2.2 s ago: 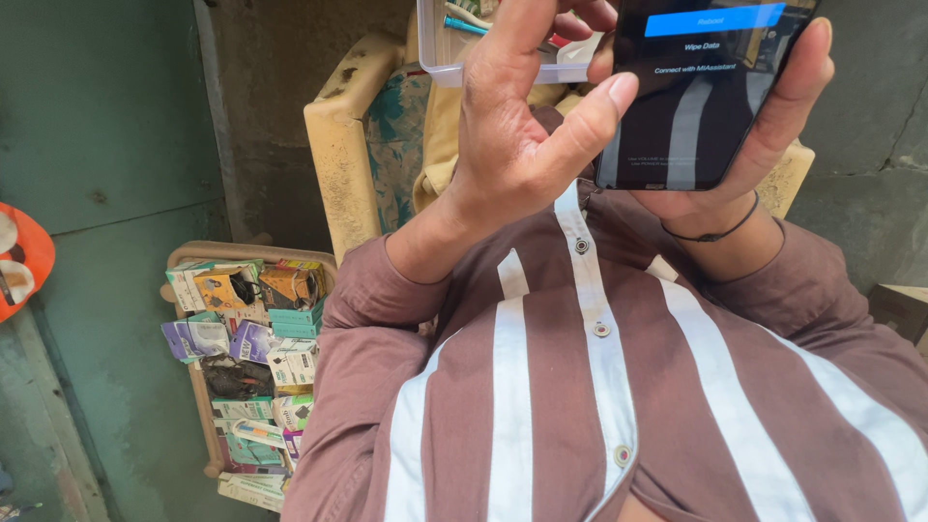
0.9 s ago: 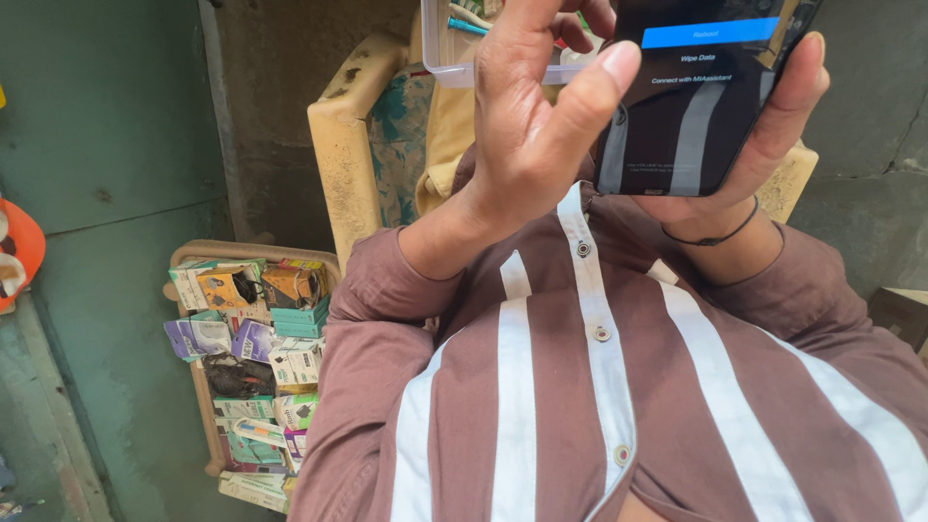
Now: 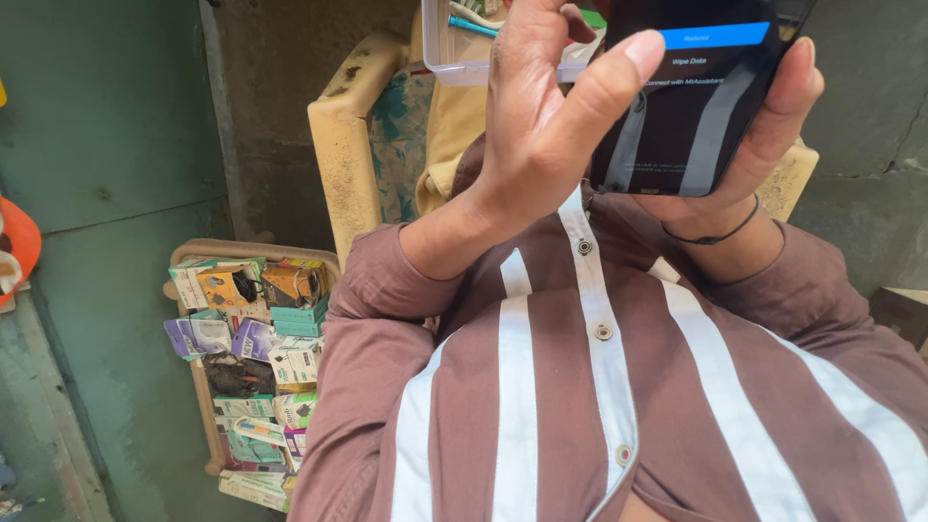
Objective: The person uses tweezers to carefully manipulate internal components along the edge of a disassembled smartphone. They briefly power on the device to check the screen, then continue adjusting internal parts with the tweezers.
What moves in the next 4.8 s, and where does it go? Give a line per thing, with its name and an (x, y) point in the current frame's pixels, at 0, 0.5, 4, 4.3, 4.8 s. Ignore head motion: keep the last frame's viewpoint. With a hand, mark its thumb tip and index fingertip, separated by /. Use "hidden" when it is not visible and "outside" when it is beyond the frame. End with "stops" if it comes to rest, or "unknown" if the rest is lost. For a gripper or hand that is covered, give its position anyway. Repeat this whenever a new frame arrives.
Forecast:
black smartphone: (686, 87) (682, 89) (615, 111) (585, 207) (573, 249)
metal tweezers: hidden hidden (693, 64) (646, 172) (761, 208)
left hand: (643, 58)/(618, 17) (661, 57)/(625, 27) (659, 54)/(685, 4) (650, 129)/(597, 127) (627, 190)/(557, 188)
right hand: (818, 60)/(697, 52) (817, 56)/(699, 45) (679, 128)/(617, 131) (634, 228)/(574, 169) (855, 179)/(726, 206)

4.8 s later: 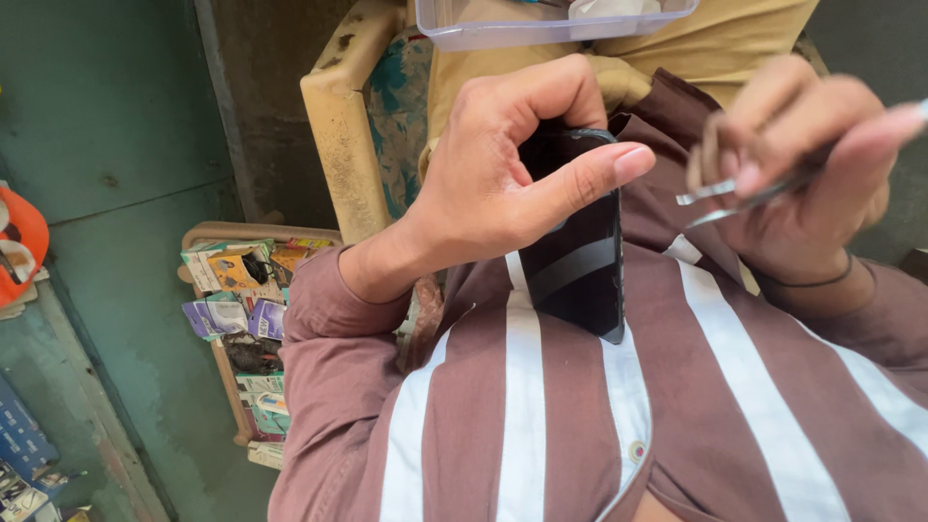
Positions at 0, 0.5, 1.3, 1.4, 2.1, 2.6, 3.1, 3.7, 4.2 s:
metal tweezers: (795, 174) (799, 247) (781, 256) (781, 257) (779, 263) (779, 265) stops
right hand: (914, 136)/(753, 173) (699, 241)/(715, 236) (682, 240)/(703, 240) (680, 242)/(702, 240) (686, 249)/(703, 246) (687, 242)/(705, 245) (688, 245)/(702, 245) (690, 249)/(709, 251) (681, 263)/(699, 253)

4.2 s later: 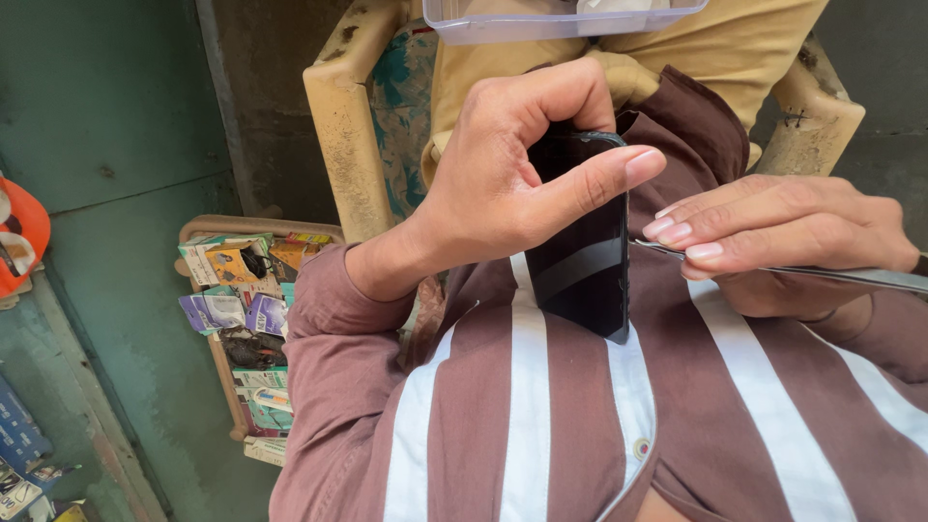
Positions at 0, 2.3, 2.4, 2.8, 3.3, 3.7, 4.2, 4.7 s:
black smartphone: (581, 233) (563, 103) (563, 113) (566, 165) (541, 211) (539, 213) (539, 213) (565, 214)
metal tweezers: (792, 268) (805, 85) (801, 86) (720, 143) (648, 225) (641, 248) (650, 254) (673, 229)
left hand: (646, 163)/(569, 164) outside/(557, 13) unknown
right hand: (692, 260)/(711, 250) (764, 79)/(731, 88) (734, 86)/(708, 90) (610, 235)/(614, 132) (553, 274)/(563, 184) (553, 276)/(559, 194) (561, 273)/(559, 201) (590, 248)/(593, 185)

